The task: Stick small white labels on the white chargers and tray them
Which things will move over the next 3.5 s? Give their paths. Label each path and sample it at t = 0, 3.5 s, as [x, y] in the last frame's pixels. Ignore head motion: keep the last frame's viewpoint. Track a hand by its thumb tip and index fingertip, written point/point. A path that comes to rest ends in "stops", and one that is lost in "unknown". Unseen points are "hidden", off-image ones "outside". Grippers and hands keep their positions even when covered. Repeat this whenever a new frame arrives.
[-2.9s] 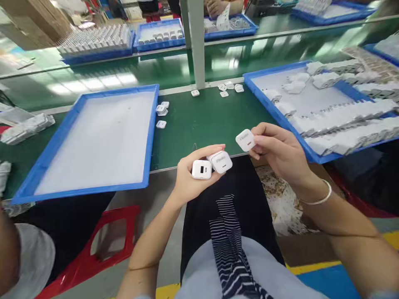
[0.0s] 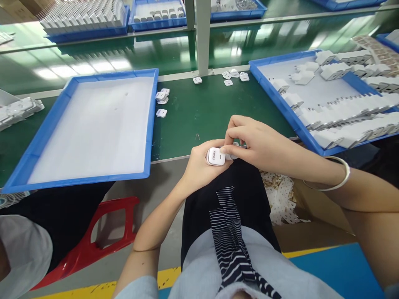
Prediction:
pair of white chargers: [220, 155] [118, 147]
left hand: [232, 162]/[234, 151] [188, 155]/[179, 143]
right hand: [224, 148]/[234, 154] [165, 94]/[169, 92]

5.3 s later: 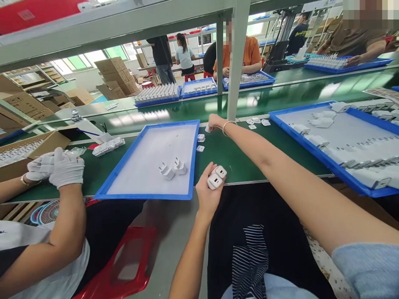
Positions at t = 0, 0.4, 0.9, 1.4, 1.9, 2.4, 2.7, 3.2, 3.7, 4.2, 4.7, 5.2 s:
pair of white chargers: [217, 177] [222, 171] [240, 171] [248, 180] [250, 182] [250, 184] [251, 185] [243, 181] [240, 178] [245, 179] stops
bunch of small white labels: hidden [228, 150] [246, 160] [250, 161] [241, 166] [242, 168] [243, 170] [240, 164] [244, 165] [247, 163] [236, 159] [239, 161]
small white printed label: hidden hidden hidden hidden [260, 174] [257, 176] [256, 177] [250, 176] [248, 178] [254, 176] [247, 168] [249, 169]
small white printed label: hidden hidden hidden hidden hidden hidden hidden hidden hidden hidden [263, 170] [248, 181]
left hand: [224, 177]/[214, 164] [235, 177]/[231, 163] [259, 178]/[248, 163] [267, 188]/[260, 168] [257, 181]/[253, 165] [254, 181]/[254, 167] [252, 182]/[256, 169] [261, 187]/[250, 167] [258, 191]/[250, 173] [264, 189]/[254, 170] [254, 176]/[246, 160] [254, 177]/[250, 162]

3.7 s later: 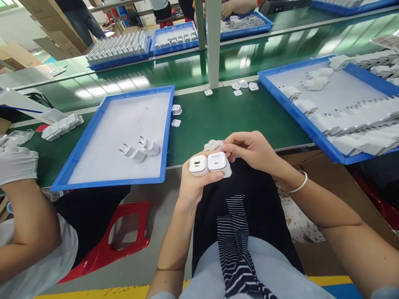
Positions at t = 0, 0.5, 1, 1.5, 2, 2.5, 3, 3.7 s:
bunch of small white labels: [214, 145] [218, 143] [204, 139] [208, 141] [209, 144] [207, 144] [201, 143] [204, 148]
small white printed label: [217, 161] [224, 158] [217, 149] [219, 151] [218, 153] [217, 153] [212, 152] [215, 163]
small white printed label: hidden hidden [233, 151] [214, 166] [212, 169] [211, 169] [204, 164] [199, 174]
left hand: [226, 176]/[221, 155] [234, 171]/[225, 151] [226, 158]/[216, 140] [225, 159]/[219, 142] [224, 162]/[220, 144] [222, 161]/[219, 145] [222, 159]/[211, 143] [227, 171]/[217, 150]
right hand: [220, 148]/[225, 154] [225, 146]/[228, 150] [234, 150]/[243, 157] [216, 170]/[230, 174] [210, 170]/[233, 176] [208, 171]/[233, 174] [204, 164]/[235, 166] [220, 156]/[221, 154]

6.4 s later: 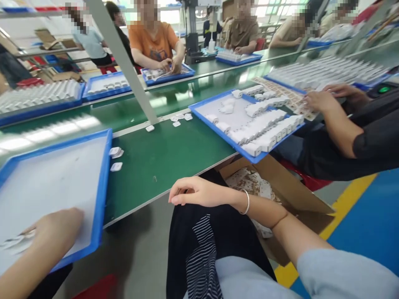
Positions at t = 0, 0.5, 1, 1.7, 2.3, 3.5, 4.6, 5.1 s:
pair of white chargers: hidden hidden hidden [178, 179] [144, 207] [165, 215] [170, 216] [171, 215]
bunch of small white labels: hidden hidden hidden [171, 169] [151, 189] [154, 192] [159, 194] [162, 195]
right hand: [170, 204]/[173, 204] [248, 108]/[254, 99] [239, 107]/[242, 104] [176, 195]/[178, 181] [154, 199]/[165, 190] [170, 213]/[184, 215] [174, 210]/[194, 213] [171, 215]/[197, 212]

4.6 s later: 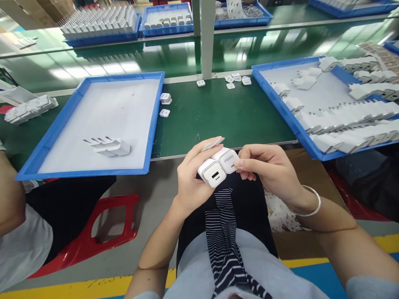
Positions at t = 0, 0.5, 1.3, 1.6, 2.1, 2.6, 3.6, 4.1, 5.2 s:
pair of white chargers: [219, 168] [219, 168] [215, 169] [214, 165] [217, 161] [217, 159] [216, 161] [216, 161] hidden
bunch of small white labels: [213, 144] [214, 145] [220, 147] [220, 145] [209, 142] [206, 141] [205, 146] [206, 146] hidden
small white printed label: [229, 161] [229, 162] [225, 166] [224, 162] [225, 151] [223, 152] [218, 155] [220, 156] hidden
small white printed label: hidden hidden hidden hidden [225, 164] [213, 167] [210, 171] [209, 169] hidden
left hand: [226, 167]/[227, 149] [226, 168]/[227, 150] [232, 184]/[228, 159] [230, 177]/[226, 155] [223, 163]/[222, 145] [220, 162]/[218, 145] [217, 165]/[217, 148] [219, 163]/[218, 149] unknown
right hand: [230, 163]/[247, 175] [225, 166]/[248, 176] [228, 149]/[232, 155] [234, 144]/[240, 152] [229, 166]/[238, 176] [217, 170]/[227, 179] [210, 175]/[229, 181] [209, 171]/[237, 181] [254, 167]/[263, 179]

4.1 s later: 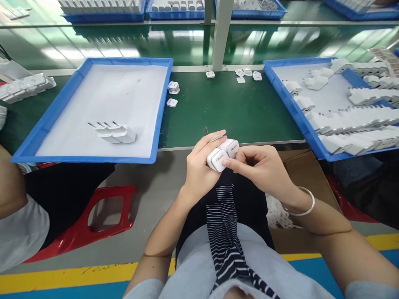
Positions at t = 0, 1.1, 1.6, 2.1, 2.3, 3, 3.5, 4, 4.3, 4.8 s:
pair of white chargers: [223, 154] hidden hidden [110, 106] stops
pair of white chargers: [319, 79] [319, 79] [312, 71] [319, 69] [321, 59] [231, 128] [215, 143] [215, 153] [220, 153] [223, 155]
bunch of small white labels: [218, 137] hidden hidden hidden hidden [222, 122] [221, 121] [229, 134] [232, 133] [228, 134]
right hand: [221, 162]/[249, 173] [268, 160]/[273, 173] [307, 85]/[320, 52] [307, 81]/[325, 59] [306, 73]/[331, 38] [228, 140]/[221, 108] [236, 127]/[234, 126] [236, 138]/[238, 146] [241, 138]/[242, 145] [253, 126]/[261, 136]

